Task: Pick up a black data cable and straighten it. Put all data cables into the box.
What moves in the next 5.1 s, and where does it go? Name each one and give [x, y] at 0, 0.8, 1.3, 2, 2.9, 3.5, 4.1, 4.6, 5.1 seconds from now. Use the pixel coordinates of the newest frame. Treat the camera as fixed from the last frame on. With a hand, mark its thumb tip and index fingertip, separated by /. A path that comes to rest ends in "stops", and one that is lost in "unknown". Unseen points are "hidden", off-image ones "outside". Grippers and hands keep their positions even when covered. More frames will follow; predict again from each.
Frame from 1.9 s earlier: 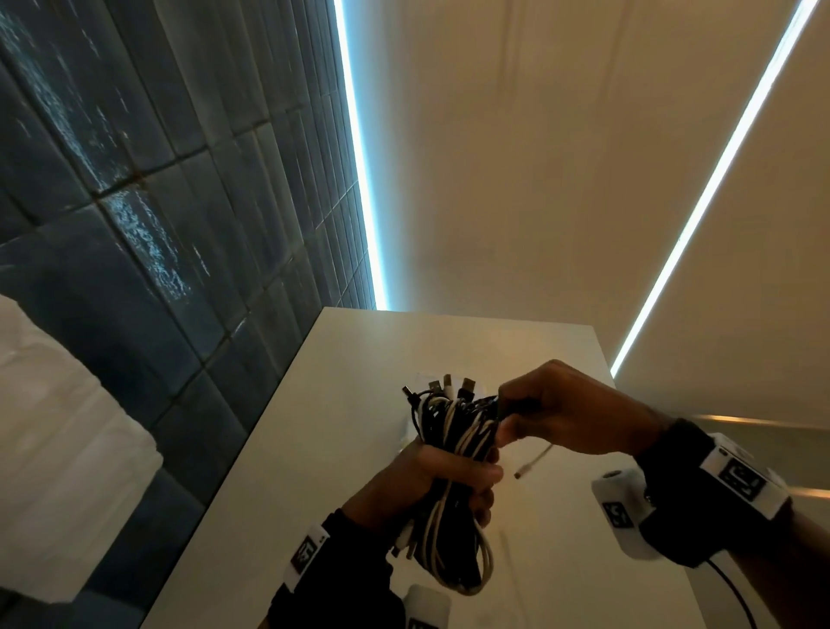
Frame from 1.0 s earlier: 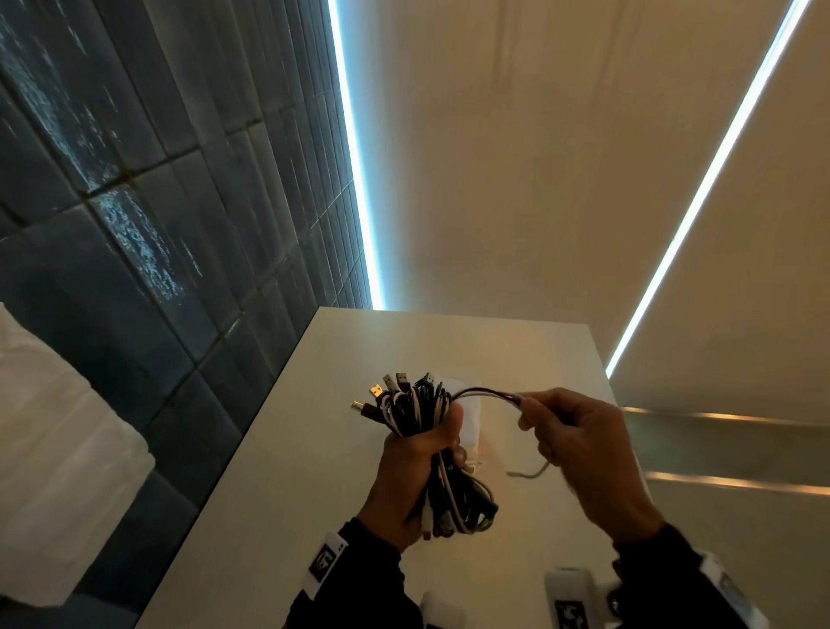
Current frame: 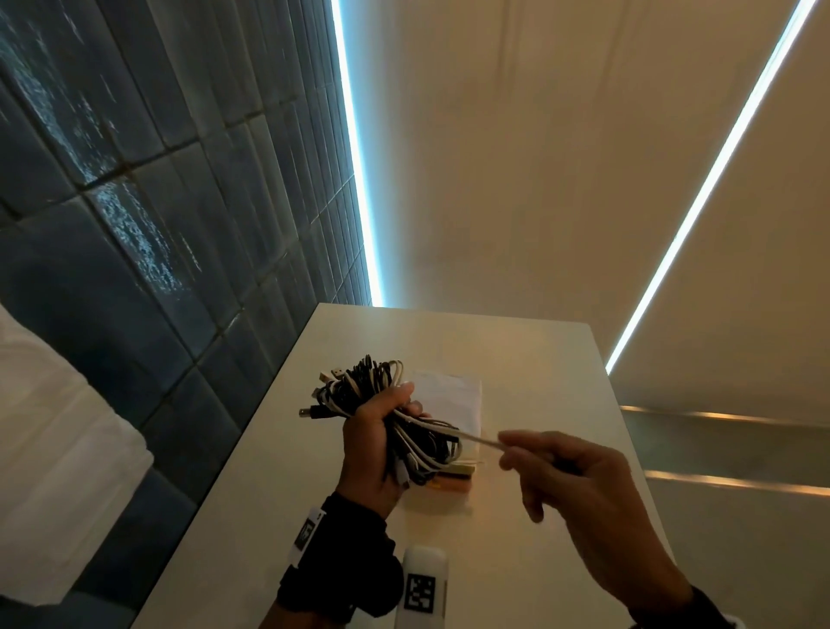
bundle of black and white data cables: [388, 419] [442, 455] [454, 454] [444, 451] [440, 484] [347, 480] [338, 488] [352, 497] [393, 543]
red box drawer: [450, 481] hidden hidden hidden hidden [435, 475] [431, 480] [426, 514] [421, 489]
left hand: [416, 386]/[401, 402] [481, 442]/[475, 429] [494, 440]/[487, 420] [493, 439]/[480, 415] [464, 528]/[471, 515] [357, 508]/[350, 500] [346, 519]/[336, 516] [354, 525]/[355, 508] [404, 538]/[415, 532]
right hand: [516, 465]/[501, 442] [488, 437]/[493, 426] [492, 442]/[496, 430] [506, 409]/[487, 371] [420, 476]/[439, 432] [427, 502]/[426, 501] [421, 506]/[421, 506] [410, 576]/[406, 585] [414, 469]/[388, 496]

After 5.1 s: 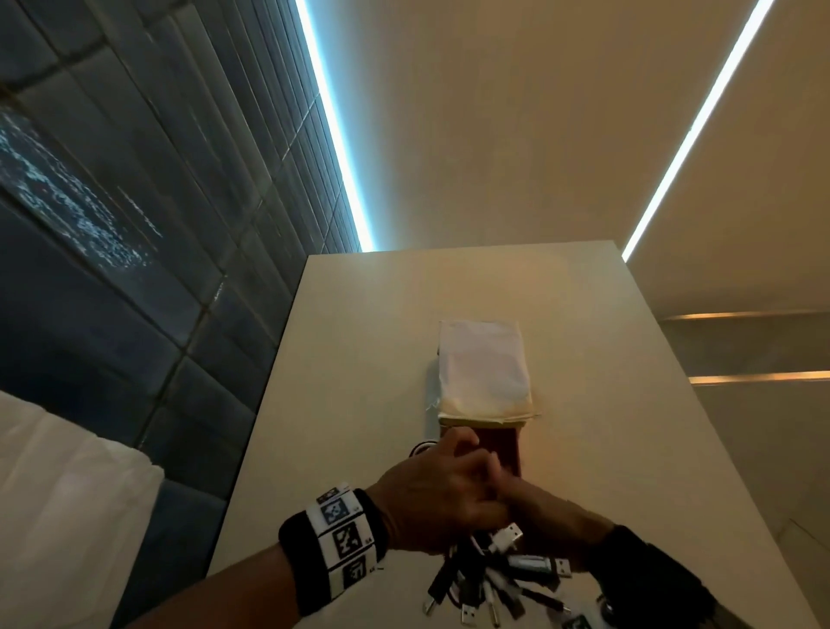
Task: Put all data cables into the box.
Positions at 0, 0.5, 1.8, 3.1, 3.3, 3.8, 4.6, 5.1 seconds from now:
bundle of black and white data cables: [469, 529] [487, 506] [477, 478] [484, 478] [483, 477] [485, 479] [486, 474] [490, 472]
left hand: [480, 520]/[491, 512] [483, 508]/[497, 451] [451, 518]/[458, 497] [452, 513]/[456, 501] [454, 514]/[449, 499] [443, 514]/[450, 480] [468, 443]/[453, 469] [470, 433]/[446, 452]
right hand: [480, 444]/[450, 475] [468, 543]/[453, 537] [456, 471]/[484, 468] [524, 470]/[518, 500] [511, 488]/[534, 509] [511, 483]/[529, 488] [511, 471]/[526, 472] [508, 462]/[525, 468]

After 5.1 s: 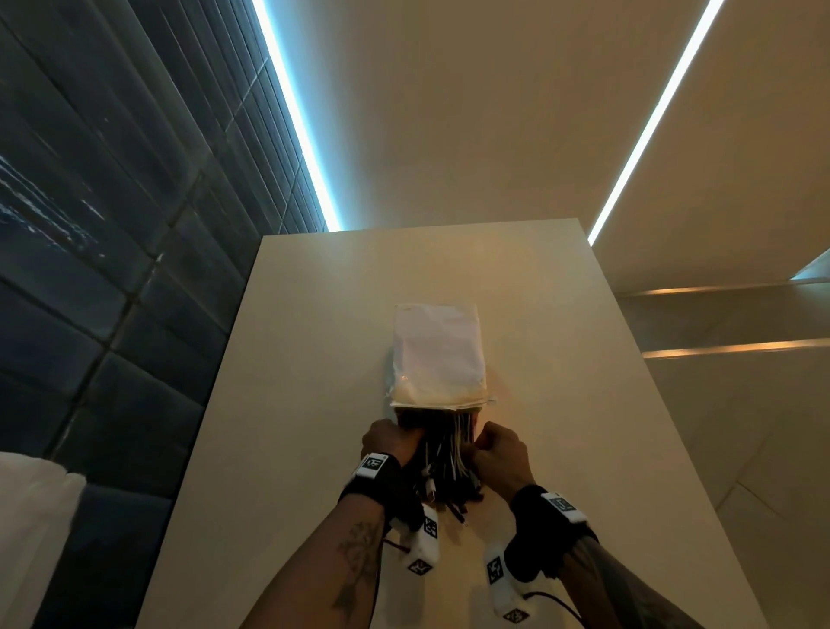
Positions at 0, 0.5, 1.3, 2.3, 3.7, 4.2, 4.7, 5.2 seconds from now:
left hand: [427, 420]/[404, 438] [428, 430]/[402, 438] [407, 470]/[395, 464] [412, 485]/[404, 482] [433, 479]/[416, 473] [440, 483]/[414, 472] [426, 488]/[420, 484] [450, 482]/[423, 484]
right hand: [464, 447]/[480, 453] [443, 420]/[456, 427] [469, 467]/[477, 473] [460, 482]/[480, 484] [477, 495]/[476, 487] [471, 472]/[485, 489] [471, 438]/[480, 443] [462, 432]/[482, 466]

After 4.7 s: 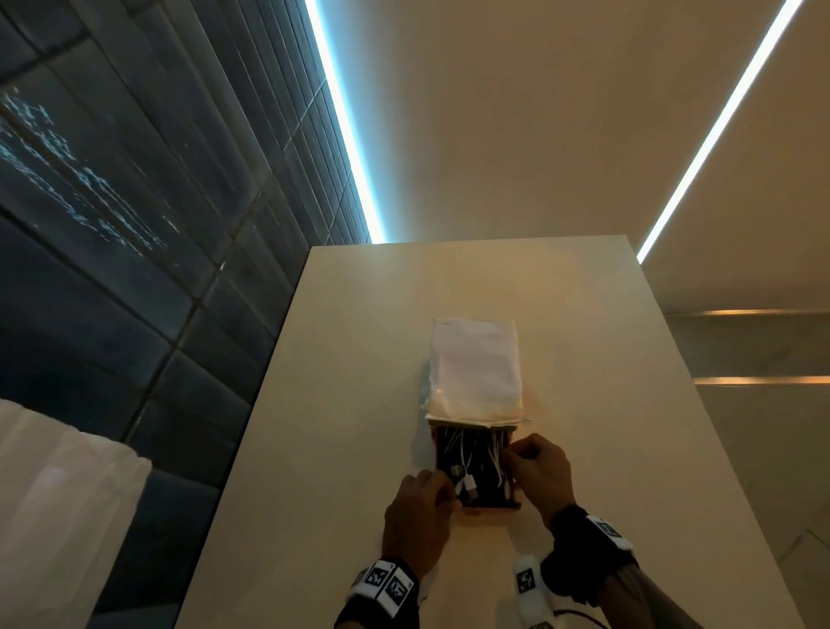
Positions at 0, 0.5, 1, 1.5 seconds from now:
bundle of black and white data cables: [473, 467] [474, 466] [475, 447] [478, 439]
red box drawer: [476, 471] [474, 471] [476, 456] [478, 446]
left hand: [457, 503]/[451, 497] [481, 498]/[454, 498] [459, 466]/[453, 461] [454, 445]/[445, 434]
right hand: [504, 456]/[514, 462] [496, 449]/[515, 486] [510, 462]/[514, 468] [505, 438]/[520, 441]

